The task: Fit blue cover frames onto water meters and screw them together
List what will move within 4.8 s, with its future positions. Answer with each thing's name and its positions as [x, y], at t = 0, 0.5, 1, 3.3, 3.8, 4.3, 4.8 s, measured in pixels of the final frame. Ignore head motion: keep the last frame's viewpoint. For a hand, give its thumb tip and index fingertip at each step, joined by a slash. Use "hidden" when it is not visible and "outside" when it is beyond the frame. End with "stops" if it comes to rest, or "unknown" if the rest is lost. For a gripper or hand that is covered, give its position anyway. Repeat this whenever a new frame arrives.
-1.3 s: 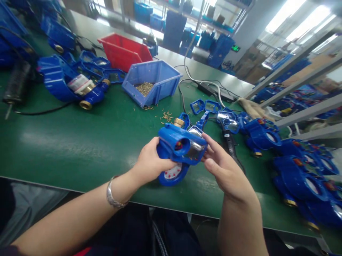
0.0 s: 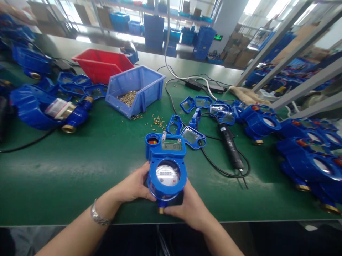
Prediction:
blue water meter with brass fittings: [166, 168] [166, 168] [165, 168] [94, 123] stops
blue water meter with brass fittings: hidden [275, 153] [275, 153] [275, 153] [281, 161] [290, 173] [170, 174]
left hand: [159, 201]/[166, 166] [161, 199]/[165, 168] [161, 195]/[159, 173] unknown
right hand: [164, 204]/[172, 170] [152, 193]/[169, 168] [156, 200]/[164, 168] [304, 147]/[310, 146] unknown

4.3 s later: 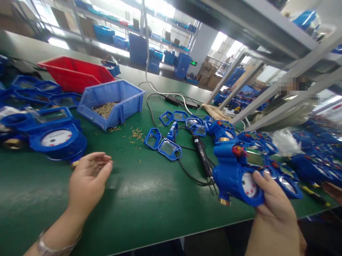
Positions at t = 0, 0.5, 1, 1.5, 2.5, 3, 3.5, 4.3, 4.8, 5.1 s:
blue water meter with brass fittings: [240, 176] [144, 187] [137, 186] [136, 174] [136, 174] [136, 174] [136, 174] [137, 188] stops
blue cover frame with window: [169, 149] [169, 149] [169, 149] [178, 149] [174, 185] [158, 194] [160, 209] [171, 171] [165, 170] [165, 170]
left hand: [114, 161]/[105, 155] [128, 157]/[137, 151] [121, 150]/[134, 152] [112, 157]/[123, 145] [180, 212]/[187, 193] [170, 217]/[174, 195] [163, 244]/[169, 195] [121, 160]/[118, 167] [126, 171]/[128, 172] [128, 166]/[125, 161]
right hand: [246, 167]/[252, 168] [146, 177]/[156, 163] [173, 151]/[184, 146] [188, 148]/[186, 147] [189, 181]/[183, 175] [182, 188]/[177, 180] unknown

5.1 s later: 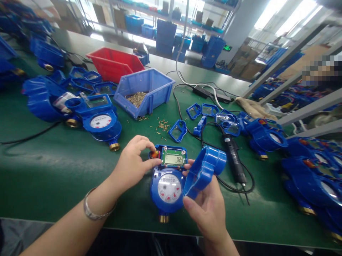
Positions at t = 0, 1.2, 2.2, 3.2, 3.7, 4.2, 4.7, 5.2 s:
blue water meter with brass fittings: [169, 181] [167, 178] [167, 178] [166, 179] [168, 182] [169, 182] [166, 185] [163, 173]
blue cover frame with window: [204, 171] [169, 154] [169, 154] [169, 156] [169, 157] [170, 158] [169, 160] [163, 197]
left hand: [159, 157]/[157, 153] [164, 163]/[160, 144] [164, 163]/[161, 144] [152, 168]/[163, 143] [168, 163]/[162, 147] [168, 163]/[161, 147] [166, 170]/[166, 152] [144, 175]/[155, 165]
right hand: [182, 193]/[192, 164] [177, 169]/[167, 147] [176, 170]/[166, 148] [178, 171]/[166, 152] [185, 155]/[177, 139] [181, 145]/[173, 150] [184, 148]/[176, 147] [184, 189]/[177, 167]

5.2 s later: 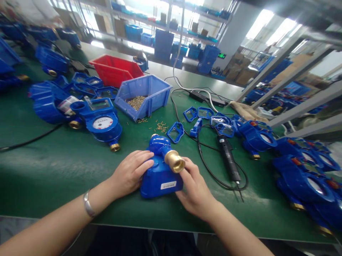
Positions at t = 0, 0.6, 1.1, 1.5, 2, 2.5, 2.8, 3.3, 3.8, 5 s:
blue water meter with brass fittings: [161, 169] [160, 171] [159, 169] [155, 162] [155, 162] [153, 154] stops
blue cover frame with window: [162, 191] [156, 195] hidden hidden hidden hidden hidden hidden hidden hidden
small bunch of brass screws: hidden hidden hidden hidden hidden hidden [158, 122] [169, 122] [170, 149] [178, 161]
left hand: [144, 172]/[154, 163] [157, 172]/[161, 169] [158, 164]/[162, 163] [153, 159]/[159, 163] [150, 162]/[157, 162] [147, 153]/[154, 152] [147, 152]/[154, 152] [148, 153]/[154, 154] stops
right hand: [181, 185]/[174, 162] [174, 202]/[173, 191] [164, 172]/[161, 168] [156, 165]/[157, 165] [173, 129]/[165, 131] [171, 131]/[168, 130] [156, 126]/[157, 124] [168, 115]/[170, 120] [164, 147]/[171, 150] [177, 161]/[178, 158]

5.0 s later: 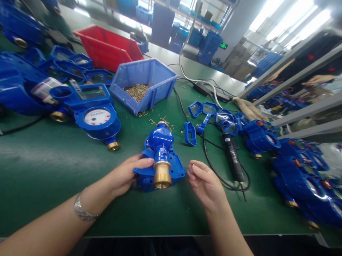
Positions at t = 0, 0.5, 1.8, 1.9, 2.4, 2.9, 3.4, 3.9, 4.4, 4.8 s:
blue water meter with brass fittings: [160, 158] [160, 159] [165, 158] [166, 157] [170, 158] [159, 156] [162, 157] [166, 166] stops
black electric screwdriver: [234, 159] [234, 159] [234, 159] [234, 159] [234, 159] [234, 159] [237, 160] [247, 152] [281, 130] [221, 117]
small bunch of brass screws: [191, 168] [181, 170] [180, 191] hidden hidden hidden hidden hidden hidden hidden
left hand: [158, 160]/[160, 159] [157, 160]/[162, 159] [167, 162]/[166, 159] [169, 163]/[165, 158] [174, 169]/[158, 157] [158, 157]/[158, 156] [158, 157]/[159, 157] [161, 164]/[161, 165] [164, 166]/[169, 165] [165, 166]/[169, 163]
right hand: [191, 168]/[190, 163] [184, 174]/[178, 174] [180, 194]/[185, 192] [177, 192]/[183, 192] [171, 190]/[176, 190] [188, 152]/[190, 148] [209, 133]/[213, 125] [240, 152]/[257, 143] [249, 136]/[275, 110] [192, 130]/[201, 120]

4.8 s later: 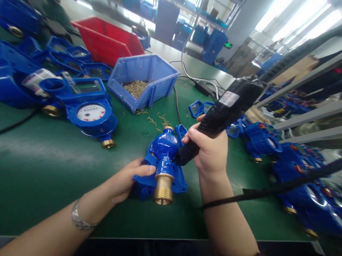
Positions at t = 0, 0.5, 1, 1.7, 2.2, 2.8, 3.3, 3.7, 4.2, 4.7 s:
blue water meter with brass fittings: [162, 165] [166, 165] [165, 168] [166, 168] [168, 168] [164, 168] [161, 175] [168, 171] [174, 166] [174, 162]
black electric screwdriver: [222, 118] [230, 125] [247, 120] [263, 157] [258, 170] [297, 178] [203, 194] [263, 191] [278, 159] [250, 159]
left hand: [160, 168]/[164, 164] [164, 168]/[164, 159] [160, 169]/[163, 164] [160, 169]/[160, 162] [161, 170]/[157, 160] [160, 169]/[162, 163] [159, 171]/[165, 166] [161, 173]/[164, 166] [169, 173]/[169, 158] [170, 173]/[166, 158]
right hand: [190, 131]/[200, 120] [194, 135]/[204, 128] [209, 137]/[220, 115] [215, 164]/[228, 154] [217, 170]/[230, 159] [294, 175]/[325, 146] [186, 226]/[177, 201] [236, 219]/[230, 184] [235, 173]/[261, 141] [196, 167]/[213, 150]

